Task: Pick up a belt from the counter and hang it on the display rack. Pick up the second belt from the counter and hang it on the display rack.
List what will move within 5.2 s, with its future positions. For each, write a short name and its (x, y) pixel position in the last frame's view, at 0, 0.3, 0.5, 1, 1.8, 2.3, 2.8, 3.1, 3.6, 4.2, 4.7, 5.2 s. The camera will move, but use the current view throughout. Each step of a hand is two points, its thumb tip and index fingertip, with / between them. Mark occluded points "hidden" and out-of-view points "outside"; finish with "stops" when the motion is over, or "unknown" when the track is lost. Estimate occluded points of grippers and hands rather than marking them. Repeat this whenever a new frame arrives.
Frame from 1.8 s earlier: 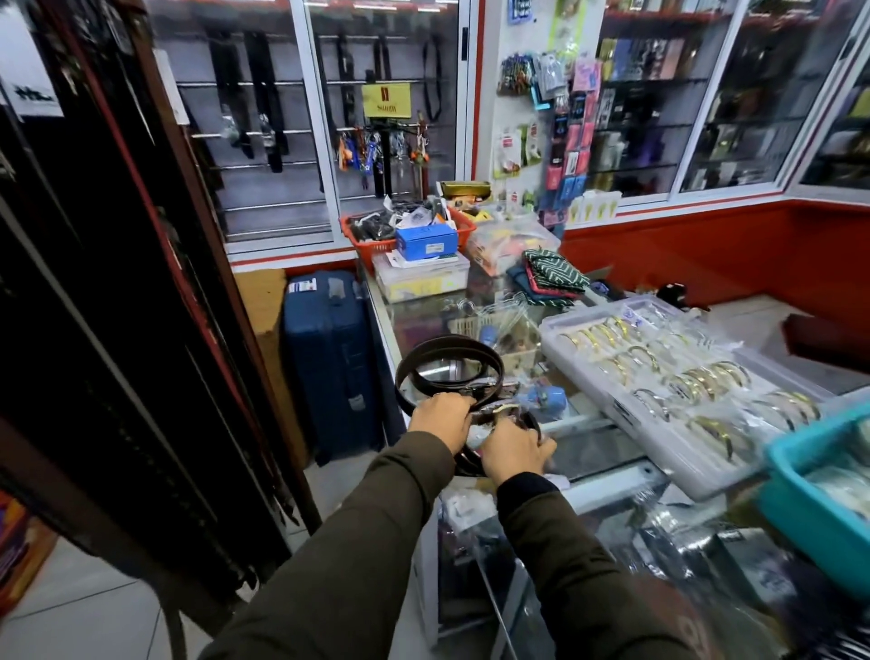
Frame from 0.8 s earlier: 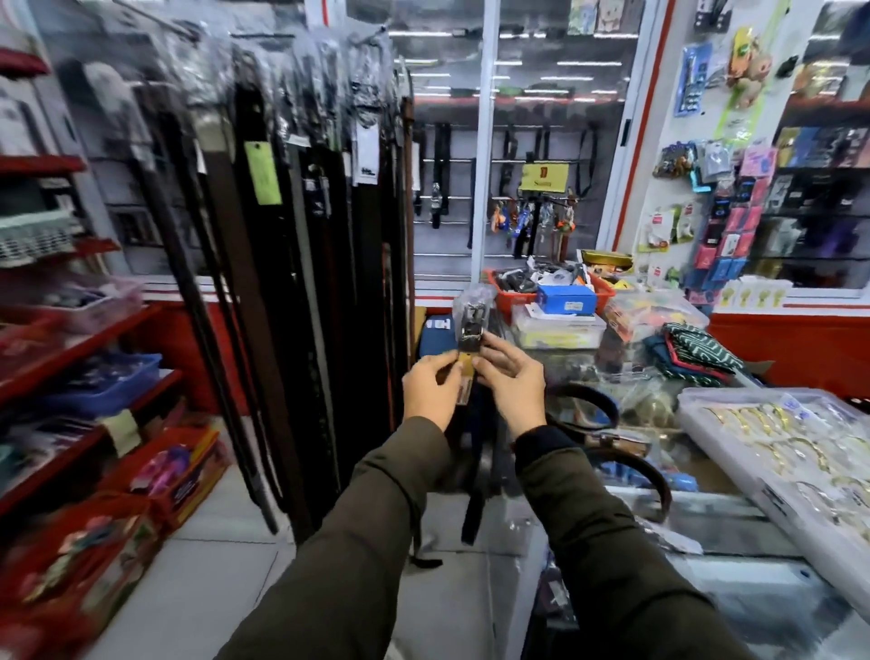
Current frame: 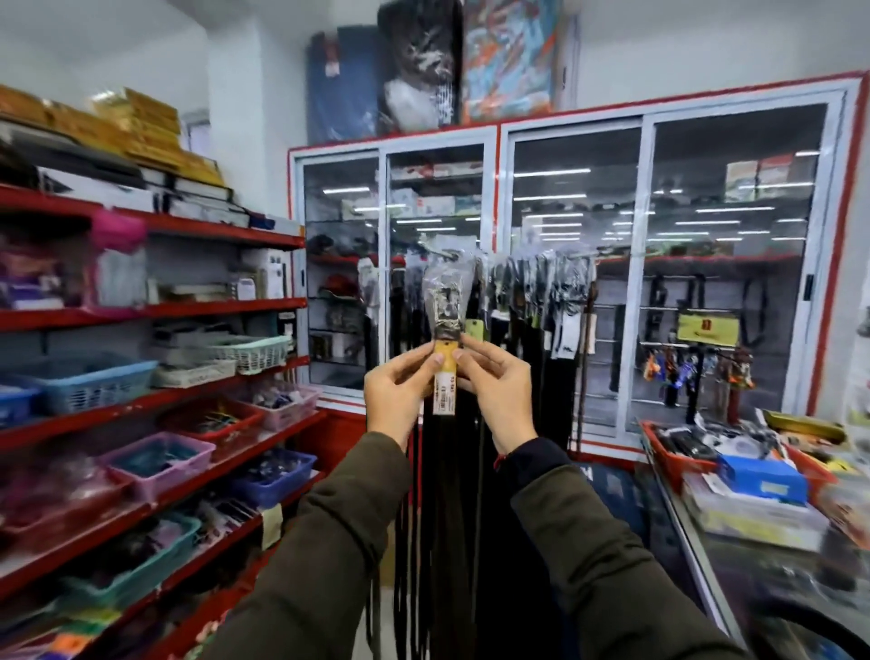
dark brown belt with yellow tag: (446, 449) (422, 398) (425, 396) (432, 405) (432, 421) stops
black belt with yellow and white tag: outside outside outside outside outside outside outside outside outside (593, 606) (442, 457) (425, 417)
left hand: (441, 358)/(435, 347) (417, 295)/(414, 289) (416, 292)/(417, 287) (415, 310)/(423, 296) (555, 543)/(554, 489) outside outside outside outside/(791, 646) (573, 495)/(564, 479) (450, 344)/(443, 334) (415, 288)/(408, 286)
right hand: (457, 354)/(458, 338) (435, 287)/(432, 282) (434, 282)/(435, 280) (453, 303)/(452, 293) (596, 537)/(618, 501) outside outside outside outside (594, 499)/(603, 469) (470, 349)/(473, 336) (430, 290)/(431, 283)

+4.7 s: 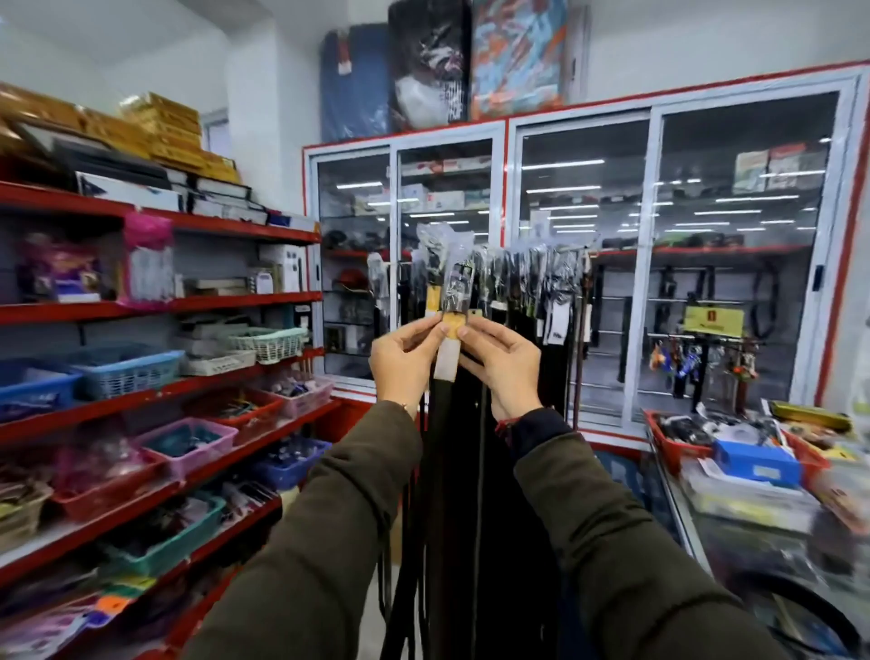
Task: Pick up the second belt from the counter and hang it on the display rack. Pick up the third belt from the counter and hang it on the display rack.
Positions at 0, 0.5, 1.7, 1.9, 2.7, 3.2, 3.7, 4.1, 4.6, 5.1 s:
black belt with yellow and white tag: (438, 429) (424, 396) (435, 380) stops
black belt with large wrapped buckle: (795, 612) (795, 612) (795, 612) (795, 612) (769, 611) (724, 589) (630, 503) (585, 410) (584, 390) (583, 392)
left hand: (444, 328)/(439, 321) (414, 280)/(409, 278) (606, 544)/(603, 506) (680, 581)/(676, 545) (804, 652)/(803, 641) (727, 572)/(727, 563) (637, 450)/(630, 441) (606, 348)/(595, 336) (593, 300)/(576, 294) (592, 308)/(577, 304)
right hand: (461, 333)/(464, 322) (428, 281)/(429, 276) (643, 566)/(661, 544) (740, 632)/(770, 627) outside (738, 578)/(750, 576) (656, 454)/(657, 442) (624, 346)/(625, 337) (609, 298)/(606, 291) (606, 305)/(603, 301)

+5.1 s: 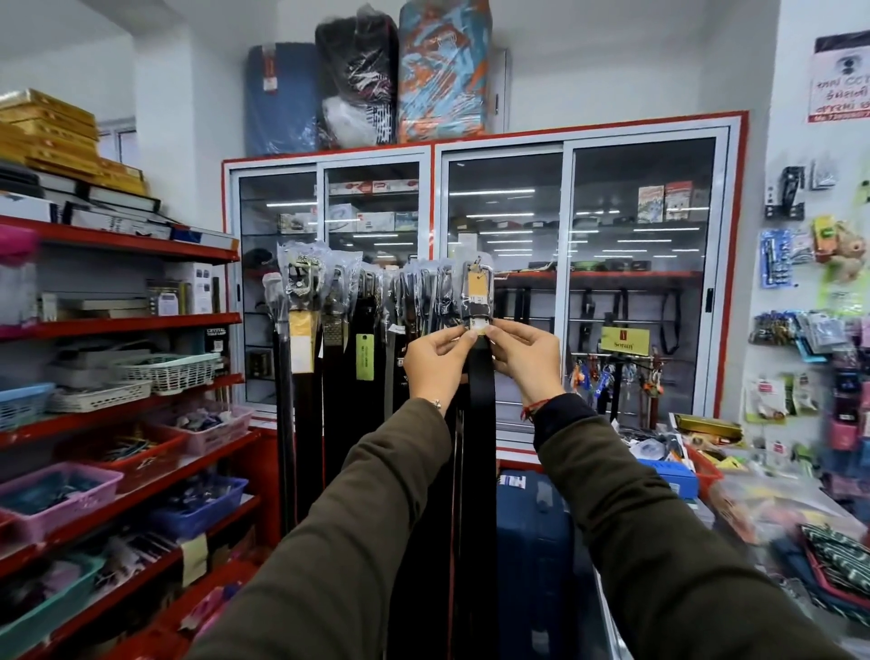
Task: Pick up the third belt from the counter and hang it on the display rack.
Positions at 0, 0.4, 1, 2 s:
black belt with large wrapped buckle: (478, 422) (463, 408) stops
left hand: (474, 333)/(463, 329) (457, 333)/(454, 276) (449, 335)/(445, 281) (311, 336)/(307, 289)
right hand: (489, 330)/(489, 325) (485, 334)/(495, 287) (466, 336)/(471, 288) (327, 349)/(334, 306)

